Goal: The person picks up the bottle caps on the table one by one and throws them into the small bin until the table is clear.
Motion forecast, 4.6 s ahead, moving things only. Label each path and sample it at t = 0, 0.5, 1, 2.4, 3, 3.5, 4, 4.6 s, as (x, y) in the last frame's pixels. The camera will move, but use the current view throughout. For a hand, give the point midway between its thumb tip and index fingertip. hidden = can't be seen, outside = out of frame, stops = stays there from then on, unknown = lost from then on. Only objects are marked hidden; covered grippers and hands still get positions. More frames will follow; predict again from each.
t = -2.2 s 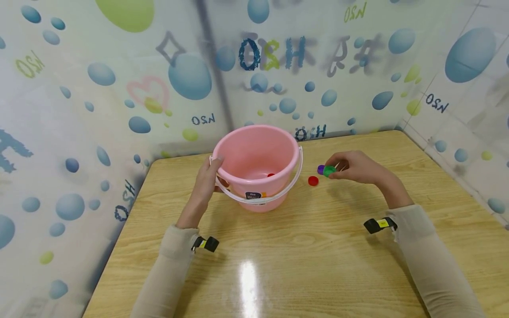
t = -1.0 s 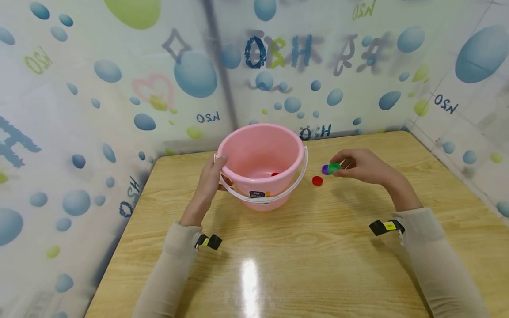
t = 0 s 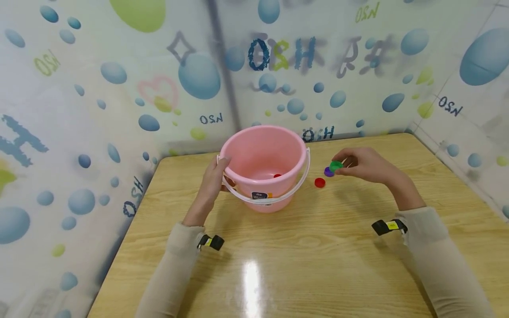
green bottle cap: (336, 165) (337, 161) (335, 154) (317, 135) (301, 132) (289, 131) (275, 129) (261, 135)
right hand: (331, 168) (332, 162) (330, 156) (311, 137) (295, 134) (283, 134) (268, 131) (254, 138)

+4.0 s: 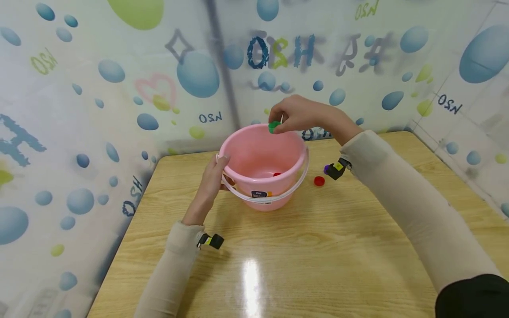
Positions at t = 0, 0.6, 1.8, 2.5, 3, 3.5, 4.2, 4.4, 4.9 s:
green bottle cap: (274, 127) (260, 134) (252, 136) (253, 136) (254, 136) (253, 136) (258, 160) hidden hidden
right hand: (267, 130) (254, 137) (245, 141) (247, 140) (247, 140) (247, 140) (249, 140) (250, 140) (267, 134)

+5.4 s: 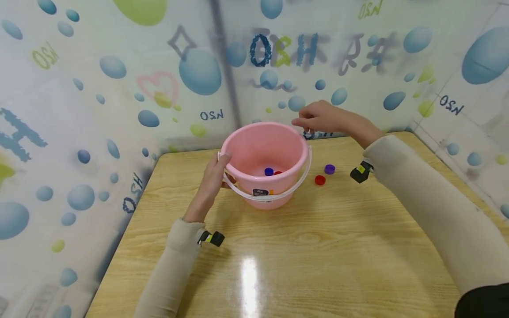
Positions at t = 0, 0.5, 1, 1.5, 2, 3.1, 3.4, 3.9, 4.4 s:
right hand: (295, 127) (310, 144) (320, 153) (326, 157) (322, 165) stops

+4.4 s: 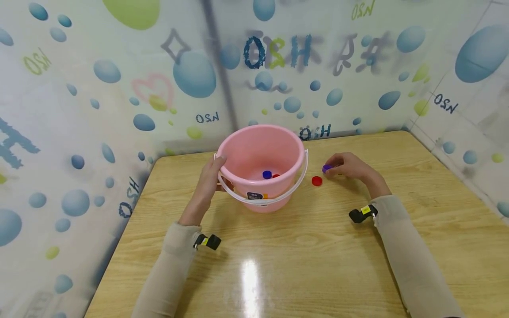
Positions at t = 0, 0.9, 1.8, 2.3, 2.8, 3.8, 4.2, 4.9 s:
purple bottle cap: (326, 168) (326, 164) (326, 156) (326, 152) (326, 150) (326, 144) stops
right hand: (321, 168) (321, 165) (320, 158) (320, 154) (319, 150) (319, 145) stops

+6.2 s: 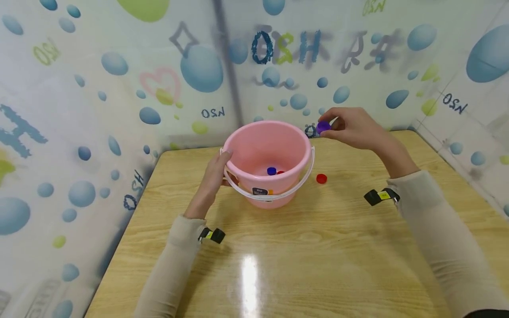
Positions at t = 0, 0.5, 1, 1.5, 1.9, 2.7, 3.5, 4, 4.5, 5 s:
purple bottle cap: (323, 128) (309, 126) (293, 123) (278, 122) (270, 124) (262, 126) (259, 129) (260, 131) (259, 132) hidden
right hand: (316, 130) (302, 127) (286, 127) (272, 125) (264, 127) (255, 128) (252, 132) stops

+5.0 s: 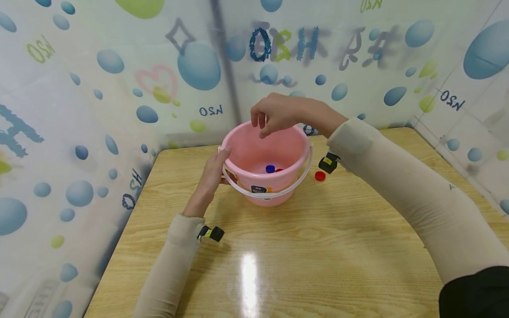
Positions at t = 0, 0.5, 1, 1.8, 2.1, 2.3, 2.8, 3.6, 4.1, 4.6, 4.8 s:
right hand: (253, 133) (260, 126) (279, 120) (307, 130) (313, 136) (315, 144) (317, 160) (316, 169) (313, 175) stops

